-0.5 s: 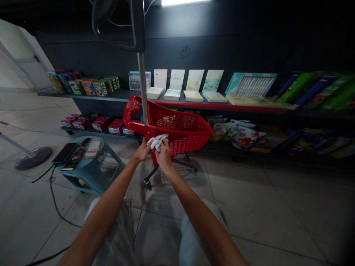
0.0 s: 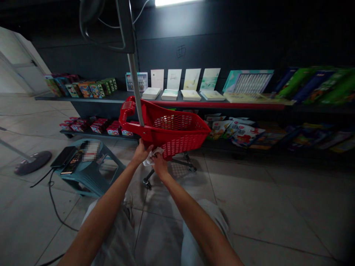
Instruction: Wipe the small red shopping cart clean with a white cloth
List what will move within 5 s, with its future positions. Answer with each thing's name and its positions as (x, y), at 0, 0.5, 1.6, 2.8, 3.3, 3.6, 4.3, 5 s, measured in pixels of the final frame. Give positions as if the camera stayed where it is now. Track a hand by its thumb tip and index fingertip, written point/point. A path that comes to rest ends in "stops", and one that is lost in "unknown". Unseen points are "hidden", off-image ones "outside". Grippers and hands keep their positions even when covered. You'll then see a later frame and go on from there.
small red shopping cart: (168, 133) (168, 134) (166, 137) (160, 136) (157, 136) (161, 137) (172, 142) (180, 145)
white cloth: (153, 155) hidden (186, 134) (195, 144) (185, 153) (179, 161) (161, 171) (197, 149)
left hand: (152, 145)/(147, 139) (148, 142)/(145, 138) (148, 148)/(146, 144) (145, 146)/(136, 139) (154, 139)/(144, 139) unknown

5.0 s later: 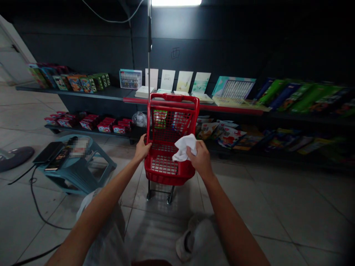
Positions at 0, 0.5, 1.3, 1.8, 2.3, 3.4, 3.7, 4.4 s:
white cloth: (184, 147) (193, 144) (179, 148) (176, 149) (176, 150) (176, 150) (175, 150) (174, 153)
left hand: (150, 144)/(147, 134) (149, 143)/(145, 133) (142, 143)/(141, 135) (59, 159)/(42, 155) (62, 176)/(50, 169) (63, 172)/(51, 166) (63, 171)/(49, 164) (121, 145)/(120, 136)
right hand: (188, 148)/(188, 146) (196, 146)/(198, 138) (182, 155)/(177, 146) (178, 154)/(175, 147) (178, 154)/(176, 148) (177, 155)/(175, 148) (176, 154)/(175, 148) (178, 158)/(173, 153)

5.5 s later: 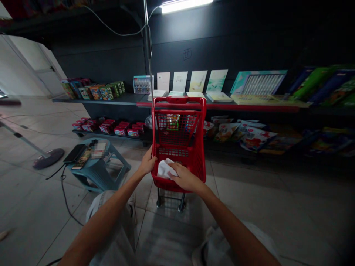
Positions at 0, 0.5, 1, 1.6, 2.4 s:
small red shopping cart: (178, 146) (178, 149) (177, 153) (167, 161) (166, 160)
white cloth: (166, 169) (160, 166) (157, 177) (144, 163) hidden
left hand: (155, 159)/(159, 145) (159, 159)/(158, 147) (155, 146)/(154, 132) (145, 147)/(147, 135) (144, 146)/(146, 136)
right hand: (169, 174)/(164, 164) (163, 175)/(157, 169) (159, 188)/(157, 186) (144, 161)/(144, 157) unknown

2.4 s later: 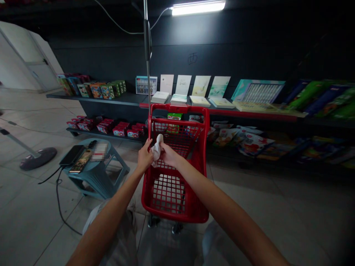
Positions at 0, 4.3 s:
left hand: (152, 150)/(153, 139) (156, 150)/(161, 143)

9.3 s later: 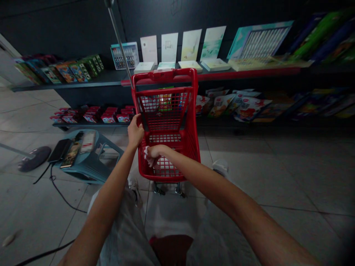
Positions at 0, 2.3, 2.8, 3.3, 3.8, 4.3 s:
white cloth: (149, 155) (175, 172) (152, 168) (159, 175) (157, 174) (174, 172)
left hand: (141, 125)/(142, 114) (139, 127)/(141, 117) (139, 128)/(141, 119) (140, 128)/(143, 122) (142, 129)/(145, 124) (146, 129)/(147, 124)
right hand: (140, 159)/(143, 155) (184, 175)/(180, 175) (154, 168)/(155, 169) (165, 179)/(160, 178) (163, 178)/(160, 179) (180, 174)/(180, 174)

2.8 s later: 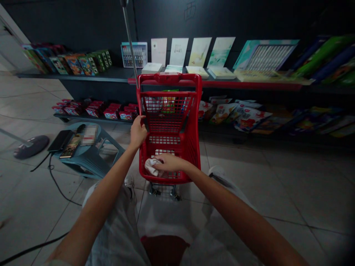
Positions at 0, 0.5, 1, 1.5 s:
white cloth: (153, 166) (159, 174) (157, 173) (173, 172)
left hand: (143, 126)/(147, 117) (144, 127)/(148, 121) (146, 127)/(150, 123) (150, 128)/(152, 123)
right hand: (154, 166)/(155, 167) (164, 178)/(159, 176) (162, 177)/(160, 178) (180, 175)/(179, 175)

